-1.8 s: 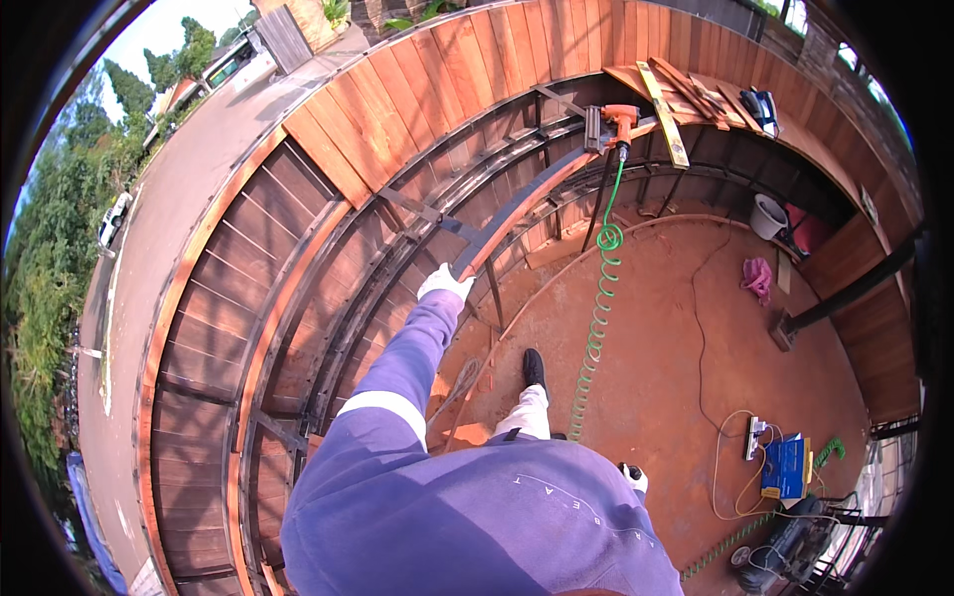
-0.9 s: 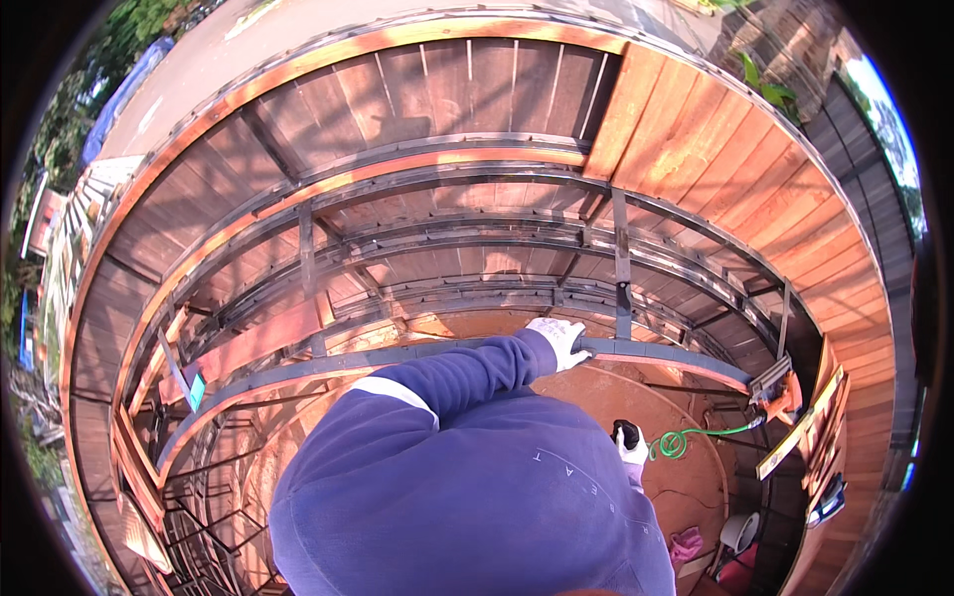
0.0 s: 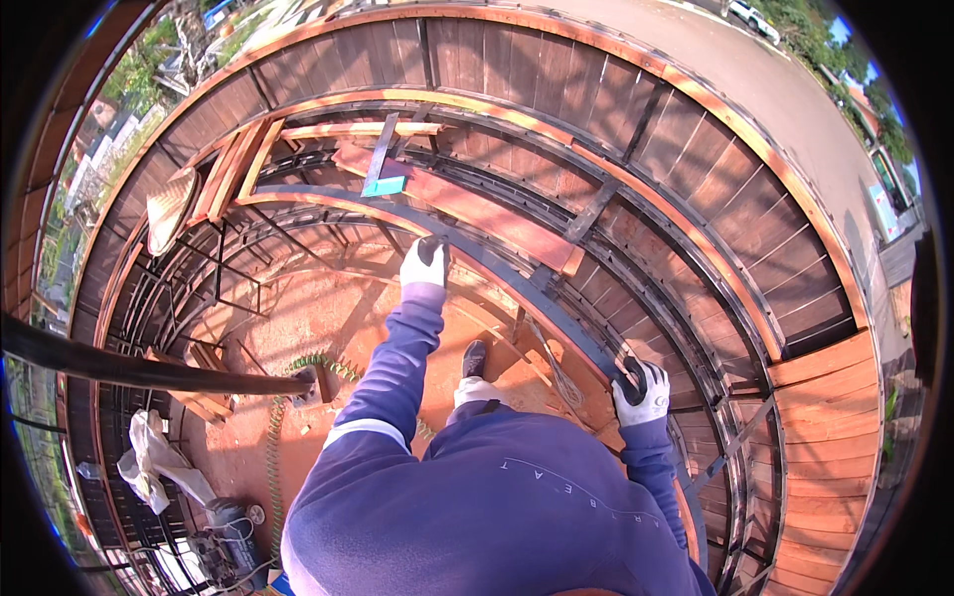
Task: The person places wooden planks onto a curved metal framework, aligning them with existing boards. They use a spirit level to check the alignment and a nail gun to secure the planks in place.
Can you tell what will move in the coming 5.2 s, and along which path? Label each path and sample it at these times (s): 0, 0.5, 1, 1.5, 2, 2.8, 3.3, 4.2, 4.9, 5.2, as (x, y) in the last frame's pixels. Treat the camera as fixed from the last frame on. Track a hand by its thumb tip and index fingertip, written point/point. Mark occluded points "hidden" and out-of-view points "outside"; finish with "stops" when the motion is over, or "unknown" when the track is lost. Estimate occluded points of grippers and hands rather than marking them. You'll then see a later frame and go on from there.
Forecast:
try square with blue handle: (379, 164) (358, 167) (347, 167) (359, 178) (401, 202) (392, 206) (382, 181) (406, 188) stops
long reddish plank with dark stain: (459, 206) (460, 217) (469, 216) (517, 226) (629, 280) (651, 309) (660, 327) stops
short wooden plank: (821, 359) (821, 359) (821, 359) (821, 359) (821, 359) (821, 359) (821, 359) (821, 359) (745, 376) (696, 408)
left hand: (441, 249)/(440, 246) (361, 178)/(342, 179) (351, 176)/(338, 177) (364, 188)/(353, 191) (400, 221)/(395, 225) (390, 215)/(383, 228) (363, 192)/(357, 196) (791, 327)/(794, 308) (736, 354)/(734, 350) (693, 386)/(690, 381)
right hand: (617, 384)/(634, 363) (472, 251)/(486, 213) (480, 241)/(490, 203) (555, 272)/(571, 232) (696, 387)/(719, 353) (704, 409)/(736, 393) (662, 418)/(698, 410) (694, 477)/(715, 479) (687, 474)/(704, 474) (688, 477)/(705, 476)

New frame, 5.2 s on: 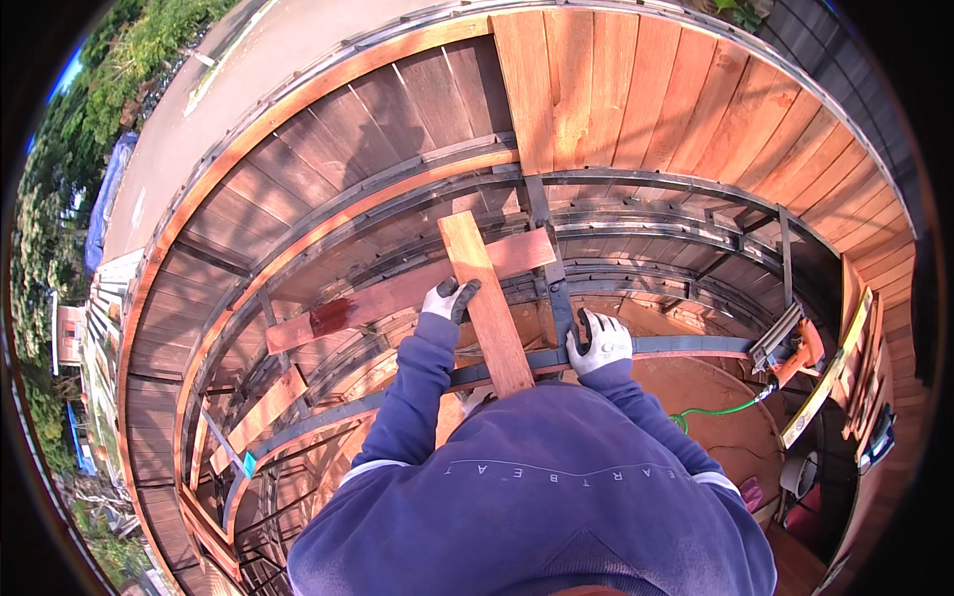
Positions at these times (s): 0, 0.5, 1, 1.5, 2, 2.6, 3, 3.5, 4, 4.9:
short wooden plank: (486, 305) (467, 308) (479, 326) (479, 326) (466, 315) (387, 336) (363, 345) (358, 342) stops
short wooden plank: (526, 92) (526, 92) (514, 92) (525, 254) (521, 299) (418, 328) (391, 338) stops
bunch of three short wooden planks: (611, 92) (611, 92) (611, 92) (611, 92) (611, 92) (611, 92) (611, 92) (612, 89) (606, 108) (475, 294)
left hand: (474, 286)/(473, 282) (458, 328)/(451, 329) (504, 104)/(492, 93) (498, 242)/(500, 237) (476, 296)/(458, 291) (395, 339)/(392, 335) (344, 334)/(336, 316) (583, 43)/outside (597, 58)/(594, 27) (425, 191)/(415, 178)
right hand: (572, 335)/(587, 311) (568, 341)/(582, 316) (564, 337)/(578, 311) (574, 318)/(579, 280) (536, 327)/(544, 290) (439, 351)/(443, 313) (493, 336)/(497, 307) (651, 62)/(658, 20) (635, 64)/(628, 31) (450, 181)/(454, 182)

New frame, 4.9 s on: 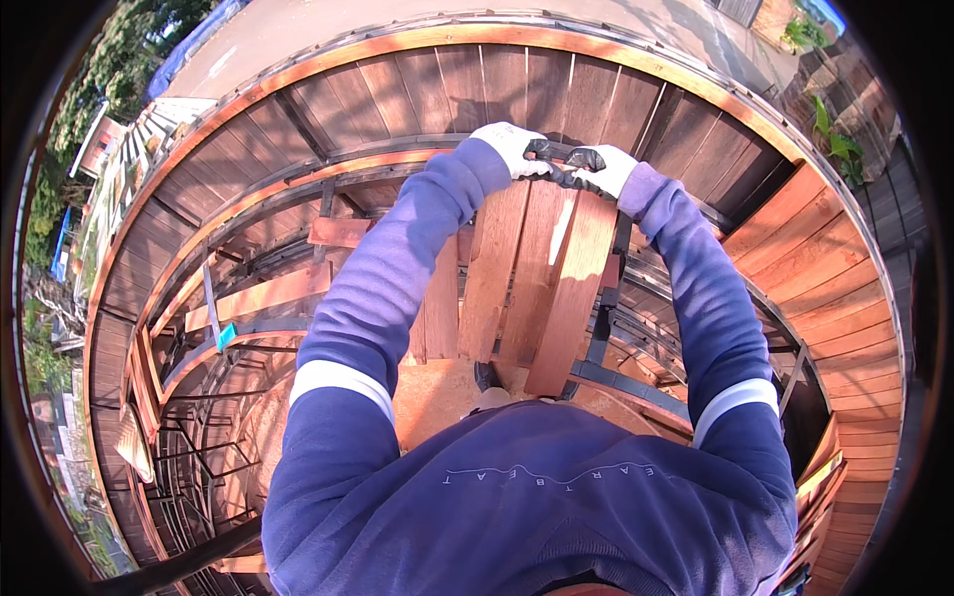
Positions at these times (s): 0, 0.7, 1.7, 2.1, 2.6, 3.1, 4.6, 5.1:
bunch of three short wooden planks: (534, 280) (509, 282) (497, 278) (496, 267) (500, 267) (514, 285) (510, 289) (507, 292)
pair of short wooden planks: (787, 226) (787, 226) (783, 217) (782, 219) (786, 241) (634, 275) (588, 298) (582, 304)
left hand: (548, 170)/(541, 155) (515, 244)/(515, 203) (546, 295)/(544, 248) (537, 292)/(536, 248) (539, 290)/(537, 246) (540, 310)/(528, 282) (529, 383)/(539, 376) (546, 385)/(554, 379)
right hand: (569, 174)/(571, 177) (521, 316)/(556, 281) (785, 239)/(809, 221) (783, 186)/(811, 164) (804, 199)/(807, 178) (662, 178)/(670, 173) (587, 205)/(593, 208) (603, 229)/(619, 208)

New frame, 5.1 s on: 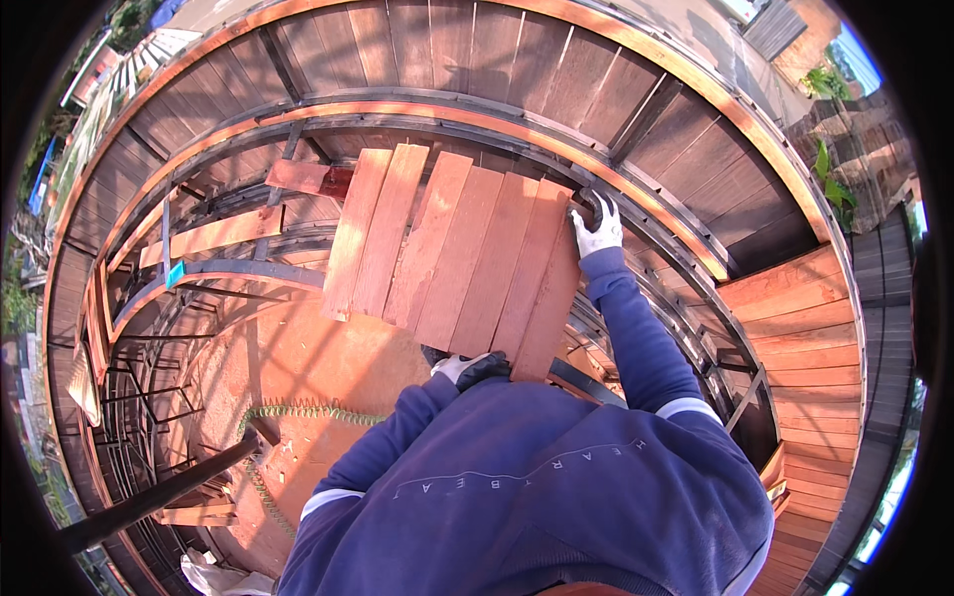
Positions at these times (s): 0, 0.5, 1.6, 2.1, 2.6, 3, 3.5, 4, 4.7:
bunch of three short wooden planks: (461, 258) (457, 256) (435, 253) (424, 249) (402, 235) stops
pair of short wooden planks: (537, 283) (540, 283) (519, 276) (519, 271) (484, 266) stops
orange nail gun: (702, 478) (702, 478) (702, 478) (702, 478) (702, 478) (699, 475) (692, 457) (692, 468) (693, 478)
left hand: (488, 361)/(497, 356) (476, 348)/(491, 352) (466, 340)/(473, 350) (456, 339)/(465, 345) (402, 366)/(404, 364) (561, 393)/(569, 381) (562, 381)/(573, 343) (576, 400)/(583, 368) (571, 397)/(575, 369)
right hand: (573, 210)/(594, 193) (568, 318)/(572, 302) (542, 314)/(561, 281) (544, 306)/(558, 282) (521, 340)/(550, 314) (679, 476)/(697, 494) (670, 454)/(671, 466) (679, 471)/(678, 475) (680, 485)/(689, 486)

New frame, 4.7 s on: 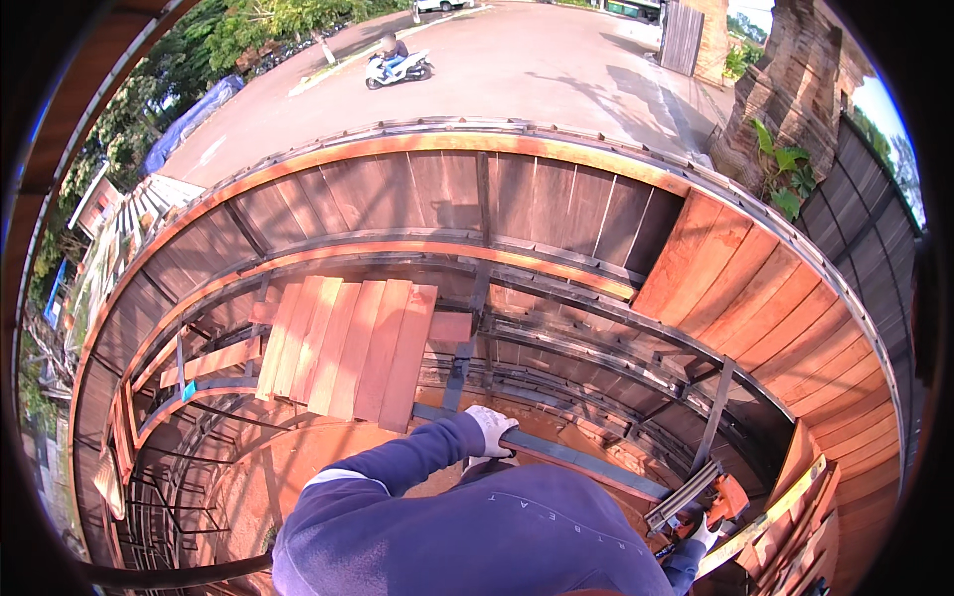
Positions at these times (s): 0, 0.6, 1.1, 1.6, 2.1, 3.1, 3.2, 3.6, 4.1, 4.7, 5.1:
yellow spirit level: (768, 516) (768, 516) (768, 516) (768, 516) (769, 518) (802, 520) (810, 523) (811, 542) (811, 502) (818, 488) (842, 386)
left hand: (508, 454)/(511, 430) (507, 451)/(510, 429) (506, 452)/(509, 428) (508, 451)/(513, 425) (508, 451)/(512, 425) (508, 452)/(512, 424) (508, 451)/(511, 424) (510, 450)/(512, 424) (509, 450)/(513, 423) (509, 452)/(511, 425) (540, 440)/(545, 418)
right hand: (701, 514)/(715, 512) (696, 512)/(722, 511) (715, 515)/(720, 522) (738, 540)/(755, 547) (723, 537)/(740, 545) (763, 531)/(781, 541) (770, 527)/(792, 541) (801, 515)/(814, 500) (756, 476)/(788, 458) (753, 462)/(788, 441) (706, 437)/(751, 422)

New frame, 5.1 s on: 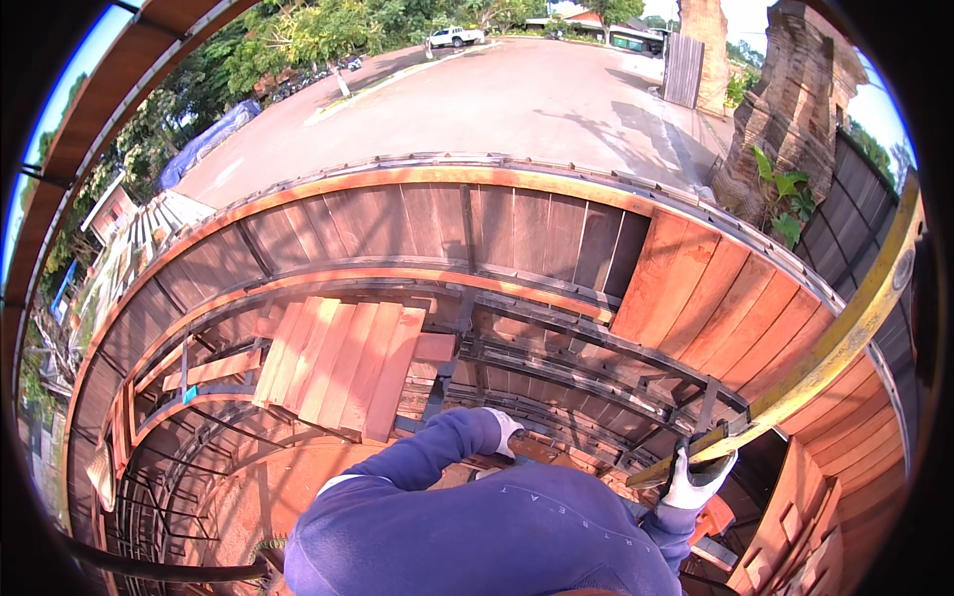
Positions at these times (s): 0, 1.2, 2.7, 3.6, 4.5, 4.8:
yellow spirit level: (812, 380) (607, 198) (633, 186) (637, 178) (640, 182) (641, 188)
left hand: (518, 457)/(525, 436) (626, 228)/(622, 215) (636, 258)/(633, 242) (640, 259)/(631, 242) (632, 270)/(629, 253) (637, 269)/(632, 254)
right hand: (681, 451)/(730, 436) (676, 251)/(683, 212) (674, 257)/(683, 211) stops

